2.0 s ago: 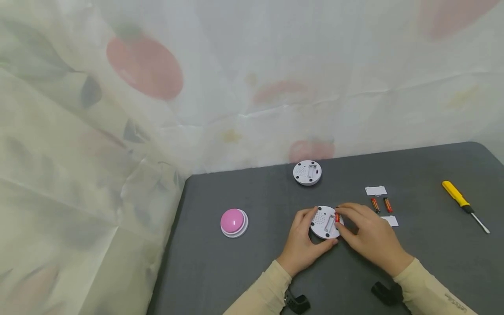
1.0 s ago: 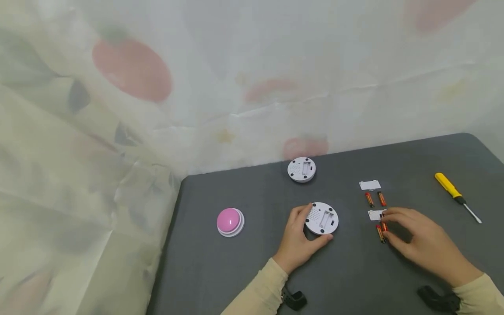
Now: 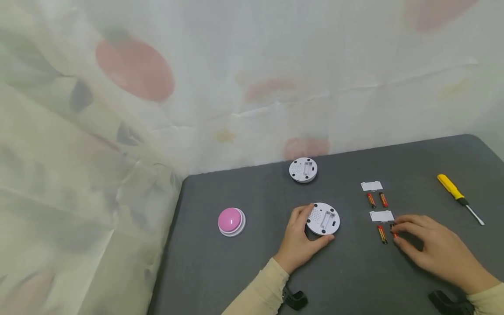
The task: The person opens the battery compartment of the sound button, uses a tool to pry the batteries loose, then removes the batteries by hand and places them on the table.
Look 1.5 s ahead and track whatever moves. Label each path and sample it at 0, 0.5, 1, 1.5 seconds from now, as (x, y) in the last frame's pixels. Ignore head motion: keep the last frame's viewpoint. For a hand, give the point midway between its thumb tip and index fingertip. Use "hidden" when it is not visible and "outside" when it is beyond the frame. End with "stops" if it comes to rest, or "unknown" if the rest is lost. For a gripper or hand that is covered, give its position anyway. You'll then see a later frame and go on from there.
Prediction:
white round sound button, base up: (322, 219) (323, 220) (318, 219) (281, 199)
left hand: (318, 221) (319, 222) (316, 223) (278, 202)
right hand: (388, 239) (352, 236) (327, 227) (289, 208)

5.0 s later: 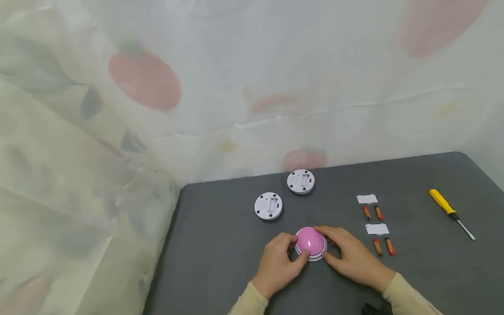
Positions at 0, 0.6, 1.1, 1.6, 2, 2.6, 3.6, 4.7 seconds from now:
left hand: (299, 248) (308, 250) (308, 248) (308, 246) (306, 242) (303, 241) (300, 234) (308, 243)
right hand: (314, 242) (323, 241) (321, 244) (321, 244) (320, 243) (325, 243) (322, 239) (318, 249)

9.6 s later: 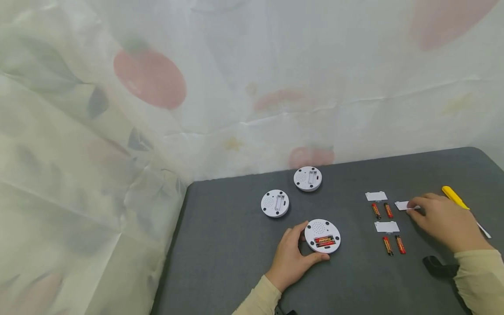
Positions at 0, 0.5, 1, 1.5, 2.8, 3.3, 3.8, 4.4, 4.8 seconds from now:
yellow-handled screwdriver: (459, 202) (459, 202) (455, 198) (459, 197) (443, 181) (389, 193) (348, 217) stops
right hand: (407, 213) (416, 206) (456, 198) (466, 203) (437, 178) (391, 197) (349, 220) (345, 223) (349, 220)

